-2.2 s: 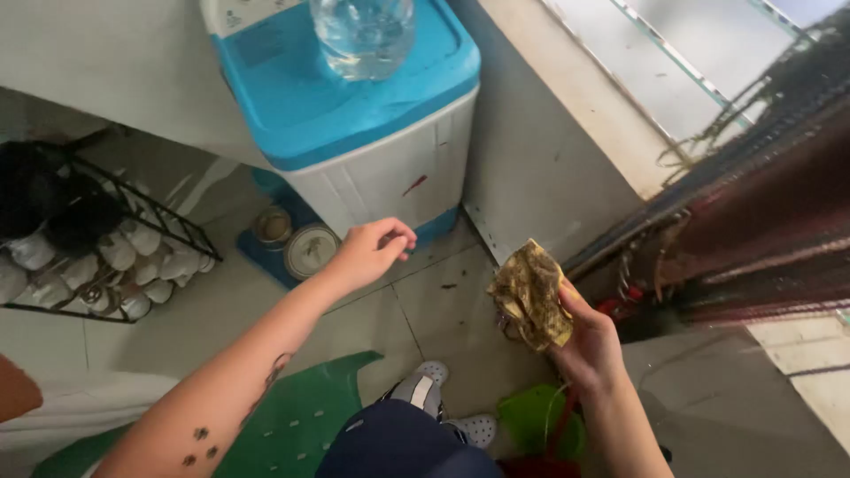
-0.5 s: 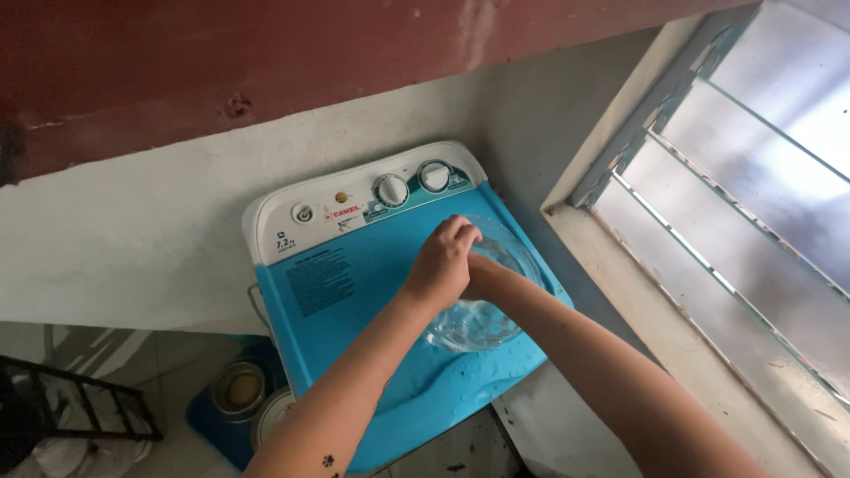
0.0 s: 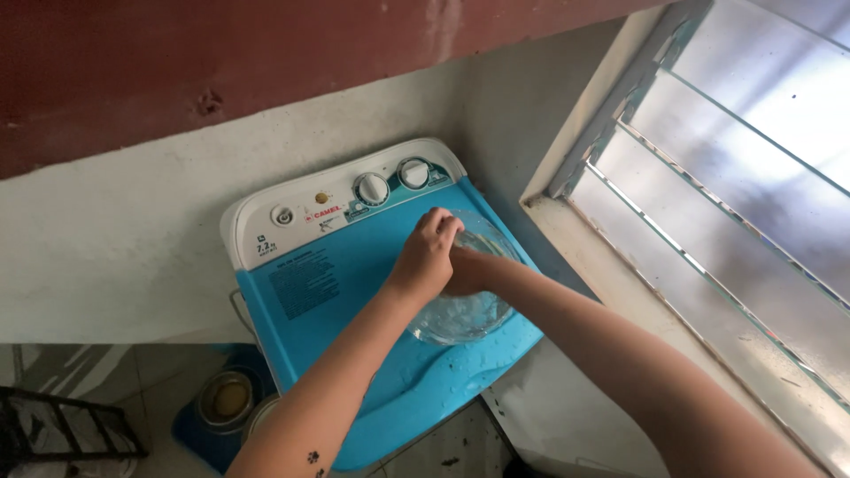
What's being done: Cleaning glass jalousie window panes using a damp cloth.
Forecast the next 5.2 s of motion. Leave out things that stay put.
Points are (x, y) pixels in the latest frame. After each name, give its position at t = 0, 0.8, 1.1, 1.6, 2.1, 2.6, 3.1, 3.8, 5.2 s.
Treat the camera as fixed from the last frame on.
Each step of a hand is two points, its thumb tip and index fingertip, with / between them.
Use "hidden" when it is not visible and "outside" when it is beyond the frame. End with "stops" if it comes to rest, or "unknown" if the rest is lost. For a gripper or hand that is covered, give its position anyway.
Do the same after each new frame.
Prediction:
yellow cleaning cloth: hidden (473, 283) (475, 282) (479, 281) (483, 275) (475, 269) (467, 262) (465, 240) (458, 291)
left hand: (444, 241)/(458, 228) (442, 240)/(458, 226) (448, 239)/(463, 226) (450, 234)/(465, 214) (451, 231)/(465, 214) (449, 233)/(463, 211) (447, 208)/(446, 206) (438, 213)/(443, 210) (442, 259)/(445, 254)
right hand: (438, 289)/(426, 272) (450, 272)/(440, 262) (437, 283)/(426, 266) (459, 281)/(446, 266) (468, 269)/(473, 260) (454, 280)/(442, 268) (472, 248)/(471, 230) (493, 226)/(491, 225) (468, 274)/(471, 265)

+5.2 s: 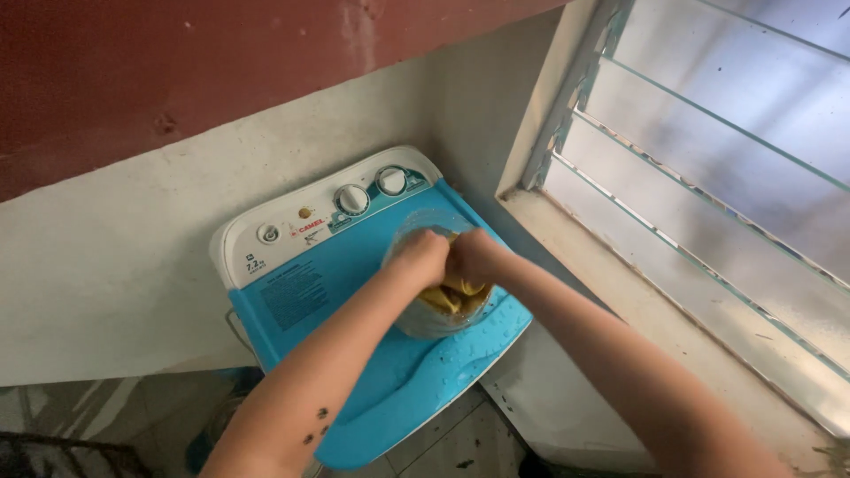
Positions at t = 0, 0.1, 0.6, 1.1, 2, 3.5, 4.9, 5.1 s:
yellow cleaning cloth: (452, 292) (460, 304) (453, 267) (479, 212) (468, 296) (463, 225) (450, 252) (458, 259)
left hand: (434, 261)/(437, 256) (437, 266)/(440, 260) (466, 199)/(462, 202) (472, 178)/(466, 150) (457, 277)/(454, 264) (502, 237)/(476, 179) (438, 206)/(434, 205) (458, 212)/(460, 218)
right hand: (461, 274)/(463, 265) (452, 290)/(456, 280) (455, 237)/(450, 217) (510, 186)/(510, 168) (468, 286)/(476, 276) (495, 187)/(491, 165) (475, 243)/(446, 241) (442, 264)/(435, 263)

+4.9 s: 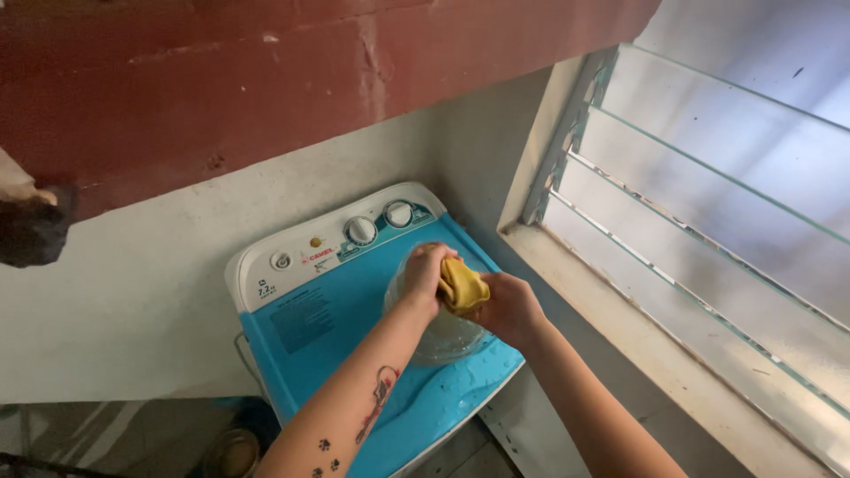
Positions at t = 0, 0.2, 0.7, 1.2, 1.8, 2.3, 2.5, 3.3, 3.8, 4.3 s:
yellow cleaning cloth: (461, 285) (468, 292) (460, 279) (480, 276) hidden hidden hidden hidden (457, 277) (565, 290)
left hand: (448, 243)/(445, 242) (467, 248)/(469, 254) (461, 253)/(451, 264) (456, 299)/(492, 247) (449, 276)/(450, 275) (442, 281)/(443, 278) (440, 282)/(441, 279) (440, 286)/(438, 280) (443, 278)/(451, 260) (540, 270)/(543, 256)
right hand: (483, 276)/(457, 275) (453, 297)/(447, 296) (451, 304)/(451, 287) (468, 290)/(460, 280) (455, 289)/(458, 280) (449, 288)/(454, 278) (452, 287)/(456, 282) (442, 277)/(444, 262) (465, 295)/(460, 276) (598, 315)/(579, 285)

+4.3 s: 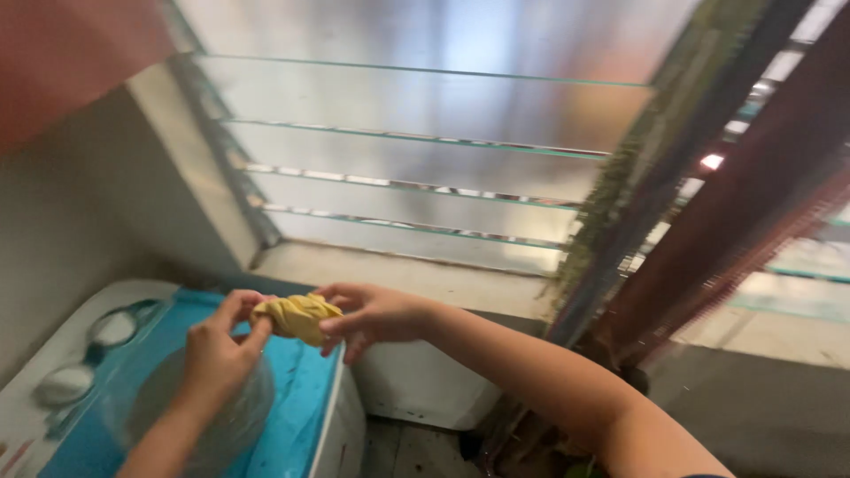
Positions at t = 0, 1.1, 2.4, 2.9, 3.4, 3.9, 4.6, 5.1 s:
yellow cleaning cloth: (297, 317) outside (817, 428) (783, 412) (845, 439) outside outside outside
left hand: (268, 316)/(263, 300) (814, 430)/(822, 393) (771, 384)/(758, 385) (745, 361)/(723, 358) (763, 355)/(723, 338) (782, 374)/(783, 354) (813, 391)/(803, 375) (794, 438)/(834, 409)
right hand: (325, 323)/(307, 304) outside outside outside outside outside outside outside

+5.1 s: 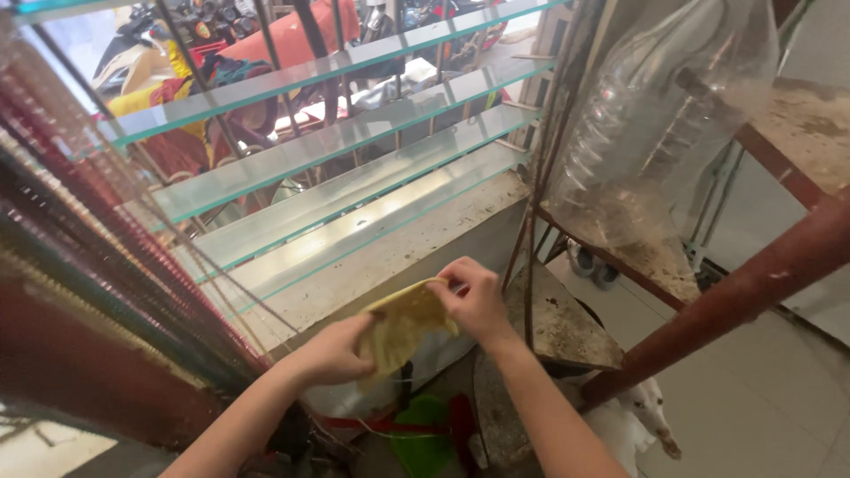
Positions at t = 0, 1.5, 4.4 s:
yellow cleaning cloth: (405, 325) (454, 259) hidden
left hand: (370, 368)/(383, 320) (359, 287)/(357, 284) unknown
right hand: (428, 283)/(435, 282) (468, 268)/(461, 263) (484, 132)/(510, 127)

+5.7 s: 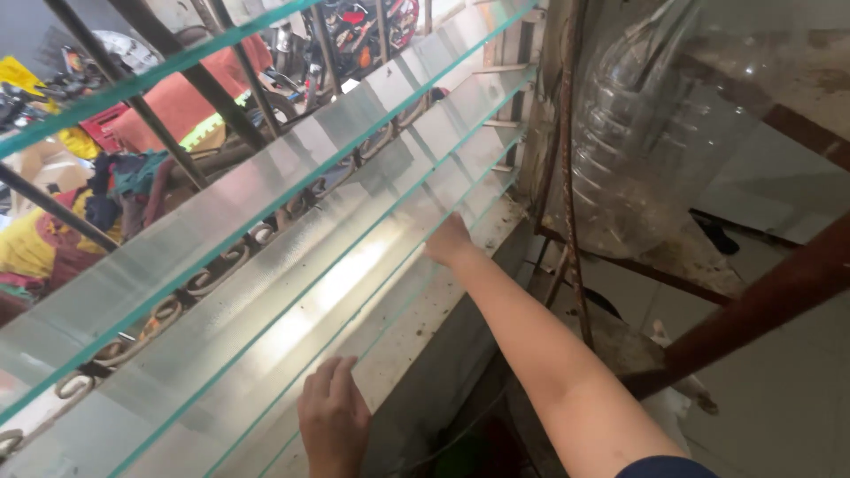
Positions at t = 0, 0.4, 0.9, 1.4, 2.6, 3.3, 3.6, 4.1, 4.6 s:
yellow cleaning cloth: hidden hidden hidden hidden hidden (365, 328) (426, 263) outside outside
left hand: (348, 384)/(349, 362) (350, 374)/(351, 344) (347, 368)/(352, 347) (347, 372)/(354, 346) (358, 378)/(362, 354) (272, 470)/(261, 453) outside outside outside/(300, 462)
right hand: (422, 236)/(415, 214) (440, 162)/(443, 147) (446, 185)/(448, 164) (458, 150)/(466, 139) (398, 271)/(385, 260) (387, 317)/(368, 316) (427, 272)/(413, 269) outside (368, 454)/(345, 461)

